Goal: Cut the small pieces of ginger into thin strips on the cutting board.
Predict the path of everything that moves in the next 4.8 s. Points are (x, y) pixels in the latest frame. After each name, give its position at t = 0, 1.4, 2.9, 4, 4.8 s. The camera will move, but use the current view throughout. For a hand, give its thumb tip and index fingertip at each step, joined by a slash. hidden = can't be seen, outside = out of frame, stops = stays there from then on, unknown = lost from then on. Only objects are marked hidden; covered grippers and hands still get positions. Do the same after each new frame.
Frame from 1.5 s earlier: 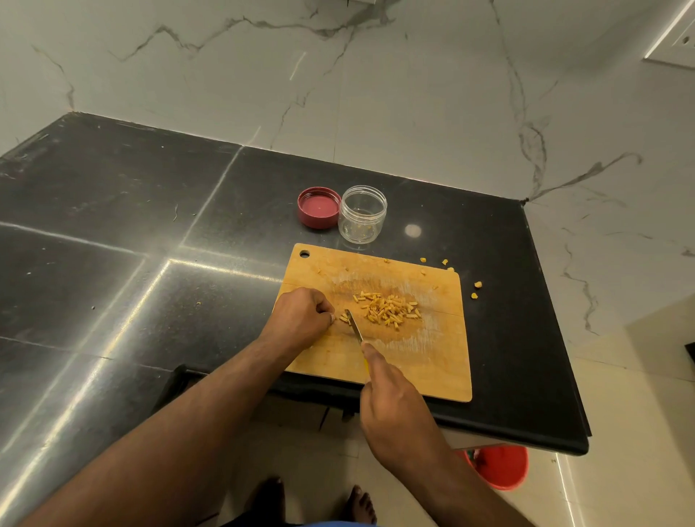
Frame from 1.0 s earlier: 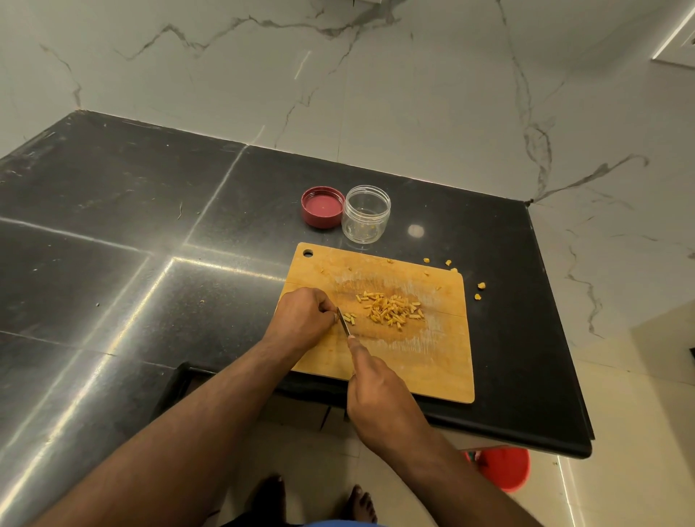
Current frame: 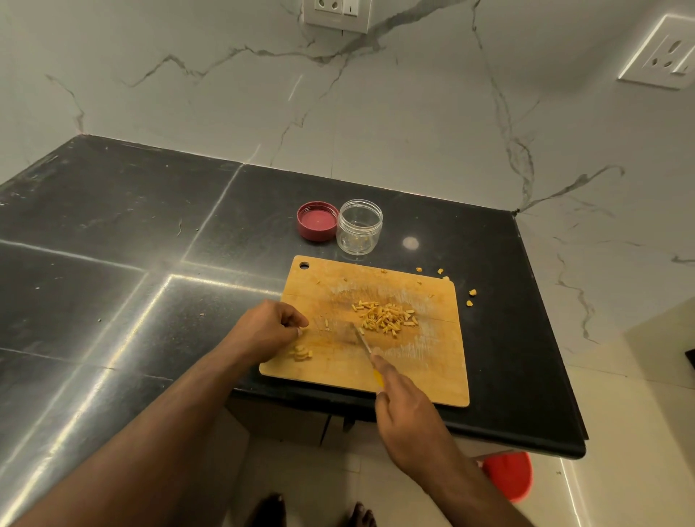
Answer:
small knife with yellow handle: (370, 353) (365, 359) (380, 351) (357, 342) (355, 339)
small ginger slice: hidden (300, 352) (338, 324) (342, 323) (344, 323)
left hand: (297, 325)/(305, 319) (303, 359)/(309, 349) (336, 316)/(337, 314) stops
right hand: (377, 386)/(373, 346) (373, 388)/(368, 350) (387, 378)/(382, 340) (364, 368)/(358, 332) (359, 366)/(354, 330)

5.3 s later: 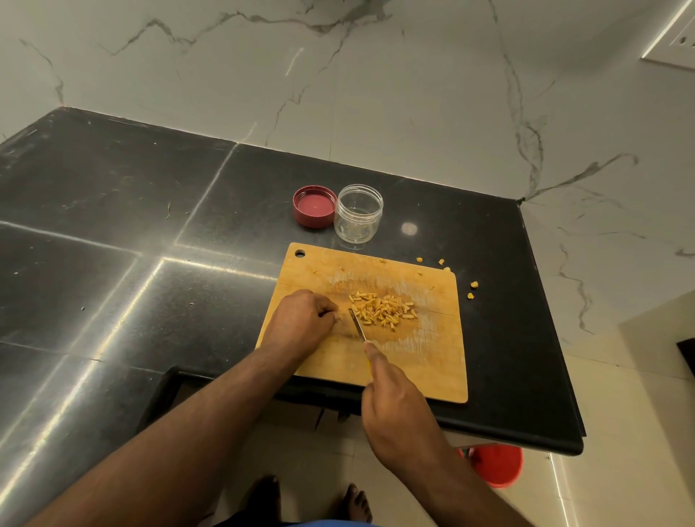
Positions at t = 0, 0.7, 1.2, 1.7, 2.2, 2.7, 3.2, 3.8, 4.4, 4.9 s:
small knife with yellow handle: (365, 341) (363, 352) (347, 334) (359, 345) (347, 342) (349, 339) (354, 356) (344, 343) (344, 347) (359, 353)
left hand: (333, 308)/(335, 302) (332, 309)/(334, 307) (328, 310)/(334, 311) (326, 309)/(333, 309) (327, 308)/(331, 311) (324, 310)/(329, 312) (325, 310)/(329, 313) (325, 308)/(326, 313) (299, 307)/(309, 304) (293, 314)/(302, 308)
right hand: (365, 374)/(362, 333) (364, 385)/(361, 342) (350, 366)/(347, 325) (360, 379)/(359, 335) (350, 377)/(348, 335) (352, 372)/(349, 330) (357, 391)/(353, 347) (347, 377)/(344, 337) (349, 380)/(345, 339) (369, 385)/(364, 345)

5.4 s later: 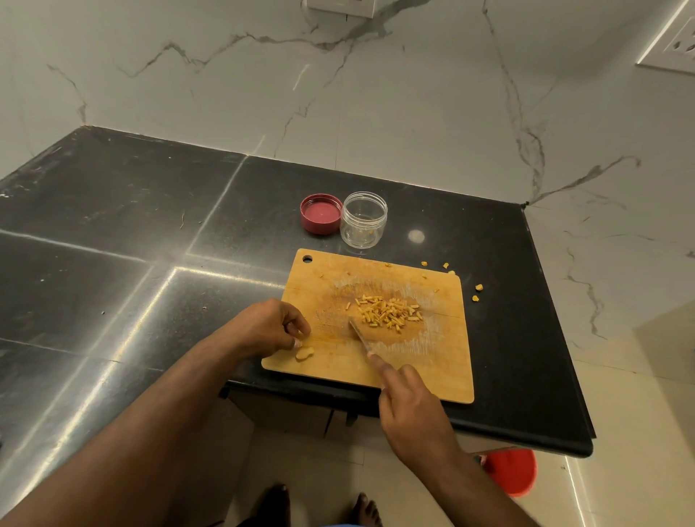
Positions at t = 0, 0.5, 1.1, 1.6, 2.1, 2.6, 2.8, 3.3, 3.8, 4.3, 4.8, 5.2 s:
small knife with yellow handle: (368, 350) (365, 358) (374, 343) (376, 339) (352, 346) (354, 357) (361, 351) (345, 344) (349, 344) (346, 353) (354, 348) (358, 350)
small ginger slice: (298, 343) (302, 336) (328, 325) (329, 326) (333, 325) (334, 327) (333, 326) (333, 326) (332, 326) (331, 327) (329, 326) hidden
left hand: (297, 345)/(308, 335) (303, 336)/(305, 333) (327, 320)/(331, 313) (328, 324)/(327, 318) (332, 321)/(333, 321) (332, 321)/(333, 322) (329, 321)/(332, 321) (329, 319)/(331, 323) (326, 318)/(329, 323) (327, 319)/(328, 323) (321, 319)/(327, 319) (316, 315)/(325, 312)
right hand: (378, 389)/(368, 350) (374, 388)/(364, 351) (377, 374)/(373, 335) (377, 371)/(376, 329) (357, 373)/(354, 332) (361, 384)/(358, 341) (362, 380)/(360, 337) (348, 370)/(344, 329) (351, 372)/(349, 329) (347, 382)/(345, 340) (358, 376)/(354, 336) (365, 376)/(361, 337)

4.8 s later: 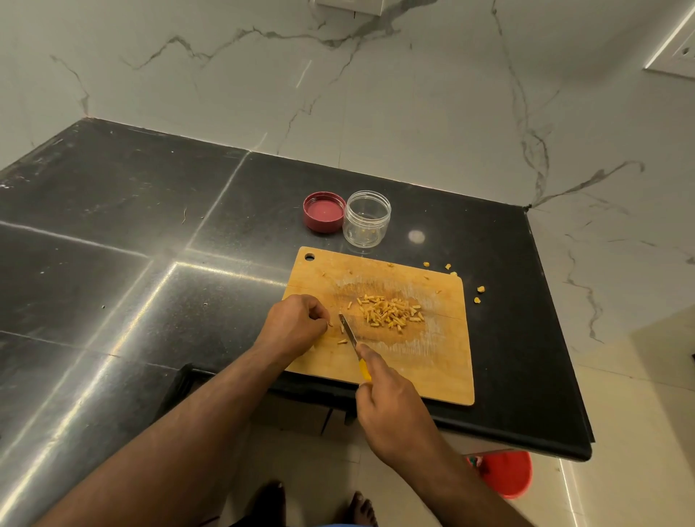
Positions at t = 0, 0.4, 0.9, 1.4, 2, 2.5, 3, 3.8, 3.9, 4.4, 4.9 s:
small knife with yellow handle: (356, 348) (360, 349) (365, 346) (396, 357) (372, 355) (393, 349) (368, 350) (361, 361) (369, 349) (347, 343) (368, 350)
longer ginger slice: (308, 351) (308, 351) (308, 351) (308, 351) (310, 352) (327, 325) (332, 326) stops
left hand: (323, 317)/(329, 317) (318, 314)/(326, 311) (317, 316)/(342, 308) (311, 331)/(315, 325) (310, 347)/(314, 346) (324, 318)/(330, 311) (330, 323)/(330, 317) stops
right hand: (359, 376)/(356, 335) (366, 376)/(363, 336) (377, 377)/(365, 337) (405, 379)/(390, 344) (381, 377)/(366, 342) (401, 375)/(389, 338) (375, 375)/(369, 337) (367, 388)/(363, 345) (371, 385)/(367, 341) (349, 372)/(346, 333) (371, 385)/(363, 349)

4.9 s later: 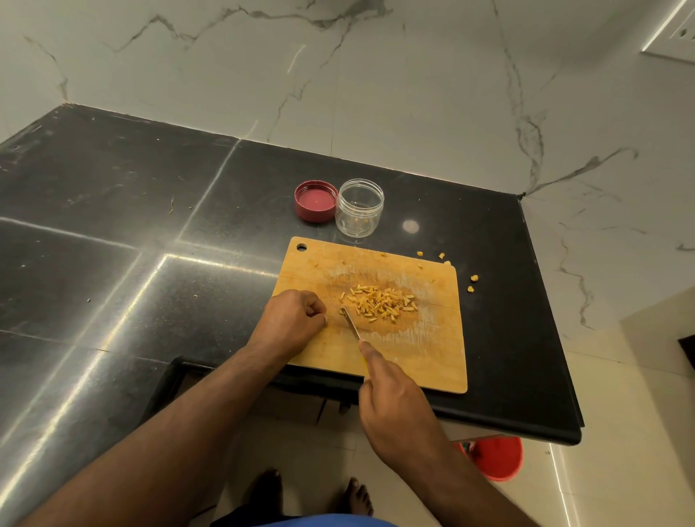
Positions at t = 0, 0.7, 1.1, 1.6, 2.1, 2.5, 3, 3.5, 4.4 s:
small knife with yellow handle: (361, 340) (344, 344) (358, 341) (339, 335) (351, 342) (337, 333) (353, 341) (336, 335) (335, 327)
right hand: (364, 375)/(356, 340) (347, 375)/(343, 334) (361, 371)/(357, 330) (344, 361)/(339, 323) (353, 371)/(349, 329) (342, 359)/(336, 322) (355, 369)/(353, 328) (340, 363)/(335, 323) (339, 356)/(335, 316)

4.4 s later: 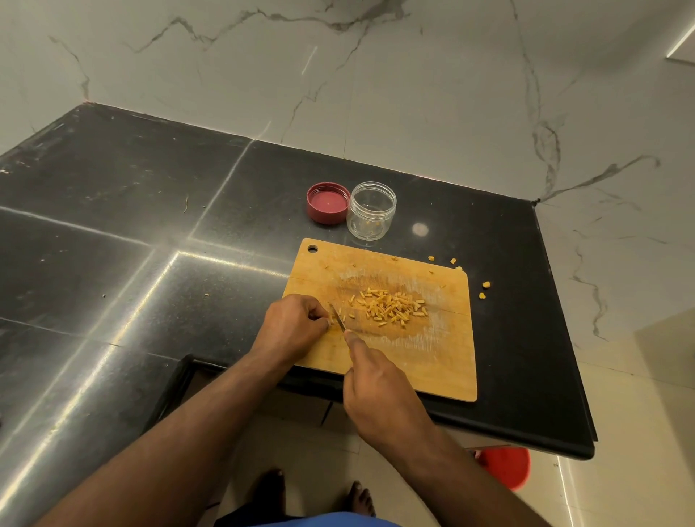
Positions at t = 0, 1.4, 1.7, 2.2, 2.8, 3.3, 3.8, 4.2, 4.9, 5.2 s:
small knife with yellow handle: (345, 330) (348, 343) (345, 337) (357, 326) (353, 337) (345, 342) (379, 346) (361, 358) (383, 342) (387, 333)
left hand: (327, 316)/(329, 318) (325, 316)/(327, 319) (325, 316)/(326, 318) (324, 317)/(326, 319) (325, 316)/(327, 319) (325, 317)/(325, 322) (331, 313)/(330, 315) (320, 301)/(326, 295) (346, 314)/(367, 291) (339, 301)/(339, 296)
right hand: (349, 359)/(345, 320) (352, 369)/(347, 330) (352, 363)/(345, 325) (366, 363)/(356, 322) (361, 360)/(353, 322) (351, 368)/(344, 328) (387, 377)/(380, 335) (370, 383)/(362, 343) (393, 371)/(387, 332) (396, 353)/(389, 326)

